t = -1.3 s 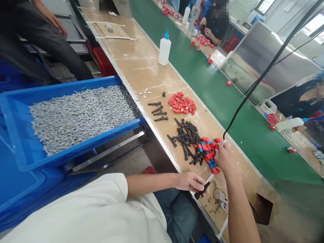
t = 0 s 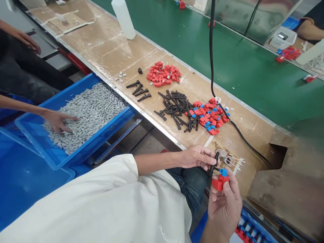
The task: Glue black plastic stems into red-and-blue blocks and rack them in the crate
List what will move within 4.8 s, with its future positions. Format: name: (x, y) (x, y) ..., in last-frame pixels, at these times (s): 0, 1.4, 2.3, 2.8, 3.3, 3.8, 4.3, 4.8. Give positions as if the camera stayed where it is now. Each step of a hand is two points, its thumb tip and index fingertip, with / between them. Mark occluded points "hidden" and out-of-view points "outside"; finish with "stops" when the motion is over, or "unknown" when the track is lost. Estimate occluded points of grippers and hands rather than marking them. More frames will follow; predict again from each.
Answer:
black plastic stem: (214, 164) (208, 162) (205, 158) (201, 161) (199, 162) (204, 160) outside outside
red-and-blue block: (220, 180) (209, 175) (204, 173) (200, 177) (198, 179) (203, 174) outside outside
left hand: (217, 164)/(216, 164) (215, 164)/(208, 162) (201, 166)/(208, 170) (194, 172)/(208, 179) (190, 174)/(206, 180) (197, 166)/(211, 171) (210, 242)/(210, 240) outside
right hand: (225, 180)/(225, 170) (207, 182)/(220, 170) (196, 173)/(206, 166) (194, 171)/(204, 174) (193, 173)/(201, 177) (196, 172)/(204, 170) outside outside

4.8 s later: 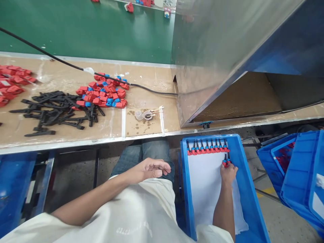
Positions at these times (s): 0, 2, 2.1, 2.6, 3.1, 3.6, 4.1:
black plastic stem: hidden (58, 89) (65, 91) (39, 86) (93, 129) (101, 122) (106, 116)
left hand: (162, 173)/(169, 172) (56, 94)/(69, 92) (64, 95)/(75, 93) (37, 93)/(58, 97) (67, 130)/(97, 132) (83, 124)/(112, 123) (96, 115)/(118, 119)

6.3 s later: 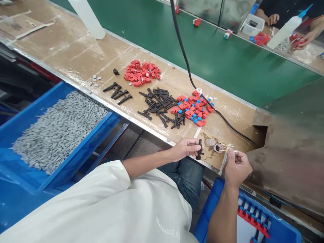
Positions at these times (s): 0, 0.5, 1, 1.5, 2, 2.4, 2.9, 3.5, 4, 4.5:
cotton swab: (227, 151) (227, 150) (231, 151) (233, 156) (218, 162) (216, 162) (205, 165) (206, 163) (202, 166) (196, 163)
right hand: (230, 149)/(231, 152) (228, 149)/(229, 151) (235, 149)/(235, 155) (238, 153)/(237, 162) (220, 161)/(223, 165) (216, 161)/(220, 163) (205, 167)/(202, 167) (207, 163)/(205, 162) (204, 168)/(202, 167) (198, 168)/(194, 168)

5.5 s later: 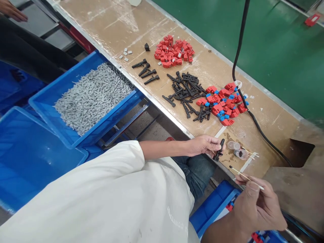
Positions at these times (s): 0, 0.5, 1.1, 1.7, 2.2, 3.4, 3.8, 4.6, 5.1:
black plastic stem: (219, 150) (217, 147) (228, 153) (231, 148) (233, 149) (227, 151) (226, 151) (223, 147) (195, 132)
cotton swab: (247, 178) (249, 160) (256, 168) (252, 161) (255, 173) (234, 170) (232, 170) (249, 157) hidden
left hand: (225, 148)/(222, 151) (224, 145)/(220, 147) (233, 153)/(226, 151) (238, 148)/(232, 148) (239, 147)/(233, 149) (236, 149)/(230, 153) (235, 150)/(229, 152) (228, 145)/(225, 147) (196, 128)/(198, 133)
right hand: (253, 180)/(252, 178) (249, 156)/(249, 156) (259, 170)/(253, 167) (262, 161)/(257, 164) (264, 175)/(260, 175) (234, 171)/(232, 169) (234, 171)/(232, 169) (252, 160)/(260, 156) (225, 128)/(227, 123)

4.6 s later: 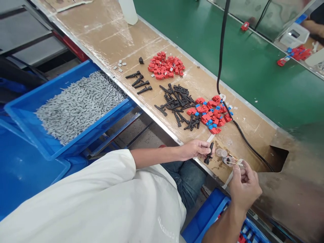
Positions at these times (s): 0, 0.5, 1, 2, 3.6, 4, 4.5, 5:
black plastic stem: (209, 153) (184, 139) (184, 132) (189, 144) (197, 150) (198, 150) (200, 148) (199, 154)
red-and-blue block: (215, 130) (215, 130) (213, 129) (214, 169) hidden (201, 164) (204, 164) (197, 171)
left hand: (213, 151)/(211, 154) (183, 136)/(187, 140) (183, 128)/(187, 133) (191, 141)/(192, 143) (206, 150)/(197, 151) (206, 150)/(201, 150) (201, 149)/(205, 151) (185, 167)/(201, 173)
right hand: (236, 165)/(243, 161) (211, 136)/(214, 130) (207, 128)/(213, 126) (220, 170)/(219, 165) unknown

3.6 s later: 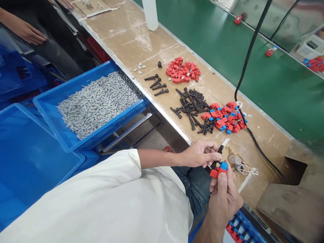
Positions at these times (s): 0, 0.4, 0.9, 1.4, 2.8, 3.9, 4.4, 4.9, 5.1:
black plastic stem: (218, 156) (219, 156) (221, 155) (221, 161) (225, 206) outside hidden hidden hidden
red-and-blue block: hidden (218, 170) (220, 170) (218, 177) (227, 225) outside hidden hidden hidden
left hand: (230, 158)/(216, 157) (231, 158)/(220, 157) (226, 156)/(224, 158) (213, 173)/(222, 180) (231, 217)/(239, 209) outside (209, 242)/(213, 227) (218, 119)/(223, 121) (218, 124)/(222, 127)

